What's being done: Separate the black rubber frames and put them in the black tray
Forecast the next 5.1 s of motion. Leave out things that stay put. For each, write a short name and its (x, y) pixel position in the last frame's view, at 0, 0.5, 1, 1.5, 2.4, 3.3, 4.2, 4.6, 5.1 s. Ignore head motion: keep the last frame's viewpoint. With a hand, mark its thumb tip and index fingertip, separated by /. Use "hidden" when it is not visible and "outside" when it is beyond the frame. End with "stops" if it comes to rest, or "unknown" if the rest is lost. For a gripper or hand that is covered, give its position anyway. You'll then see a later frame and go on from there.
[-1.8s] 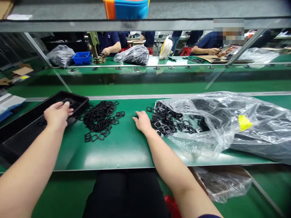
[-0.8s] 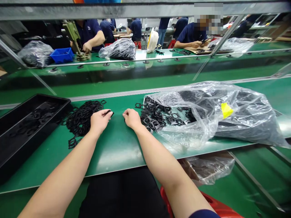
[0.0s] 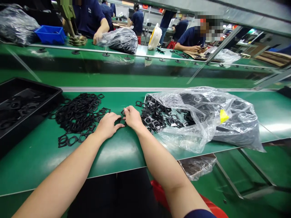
black rubber frame: (117, 121) (114, 112) (116, 112) (117, 113) (117, 113) (114, 112) stops
glossy black plastic frame: (123, 114) (123, 110) (119, 112) (119, 113) (118, 113) (114, 112) stops
left hand: (124, 124)/(122, 118) (118, 115)/(115, 109) (116, 115)/(116, 108) (117, 115)/(118, 108) (116, 115)/(118, 108) (114, 110)/(112, 110) (113, 111)/(112, 112) (113, 111)/(113, 112) (112, 111)/(111, 109)
right hand: (125, 108)/(125, 112) (123, 107)/(124, 107) (118, 111)/(119, 108) (118, 112)/(119, 107) (118, 111)/(122, 107) (116, 111)/(118, 108) stops

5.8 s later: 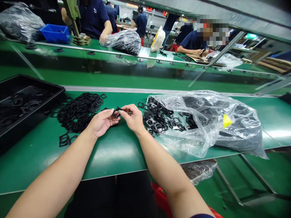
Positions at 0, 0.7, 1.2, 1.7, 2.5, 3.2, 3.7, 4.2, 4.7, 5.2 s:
left hand: (114, 110)/(115, 112) (118, 115)/(119, 115) (116, 112)/(117, 109) (117, 113)/(118, 110) (118, 114)/(117, 108) (118, 113)/(117, 110) (118, 113)/(117, 110) (118, 116)/(120, 114) (116, 113)/(116, 110) (116, 113)/(112, 105)

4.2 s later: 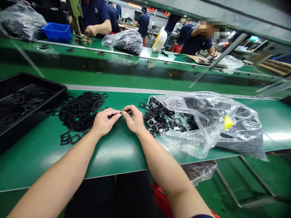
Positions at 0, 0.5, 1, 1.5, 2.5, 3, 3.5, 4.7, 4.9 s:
black rubber frame: (121, 114) (120, 111) (120, 113) (118, 115) (1, 94) hidden hidden hidden hidden
glossy black plastic frame: (121, 114) (121, 111) (120, 113) (119, 115) (1, 94) hidden hidden hidden hidden
black rubber frame: hidden hidden hidden hidden (110, 111) (111, 111) (115, 112) (118, 114) (119, 115)
glossy black plastic frame: (142, 105) (142, 105) (142, 105) (142, 105) (142, 105) (142, 105) hidden (124, 112) (122, 115)
left hand: (120, 115)/(122, 113) (118, 113)/(118, 110) (118, 113)/(114, 105) (117, 114)/(113, 108) (28, 95)/(16, 90) (110, 113)/(110, 110) (114, 110)/(112, 106) (119, 113)/(117, 112) (119, 113)/(117, 112)
right hand: (123, 112)/(123, 111) (122, 110)/(123, 109) (122, 112)/(123, 112) (120, 114)/(122, 113) (122, 114)/(121, 112) (123, 114)/(121, 112) (133, 109)/(137, 103) (127, 115)/(125, 110) (123, 114)/(121, 111)

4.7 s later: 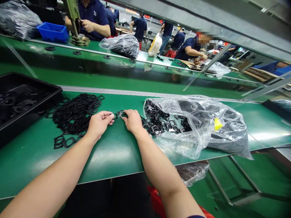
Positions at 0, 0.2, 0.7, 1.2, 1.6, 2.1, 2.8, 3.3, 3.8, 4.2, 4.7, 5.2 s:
glossy black plastic frame: (121, 114) (118, 117) (117, 116) (117, 111) (114, 114) (114, 114) (114, 116) (113, 115) (114, 114) (114, 116) stops
right hand: (123, 117)/(122, 112) (120, 116)/(117, 113) (114, 119)/(113, 116) (119, 110)/(120, 112) (116, 115)/(118, 112) (117, 114)/(119, 111) (116, 116)/(118, 111) (116, 115)/(118, 111) (116, 115)/(118, 111) (115, 116)/(117, 113) stops

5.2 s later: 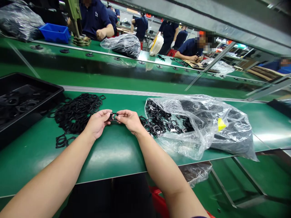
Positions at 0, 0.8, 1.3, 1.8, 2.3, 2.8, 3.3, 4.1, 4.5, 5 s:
left hand: (112, 114)/(111, 112) (112, 113)/(112, 113) (112, 113)/(112, 113) (113, 114)/(113, 113) (115, 115)/(113, 109) (114, 112)/(118, 118) (115, 113)/(118, 118) (114, 113)/(118, 112) stops
right hand: (115, 118)/(117, 114) (116, 116)/(118, 112) (116, 116)/(118, 112) (116, 117)/(119, 111) (117, 115)/(120, 113) (116, 115)/(117, 112) (118, 115)/(117, 116) stops

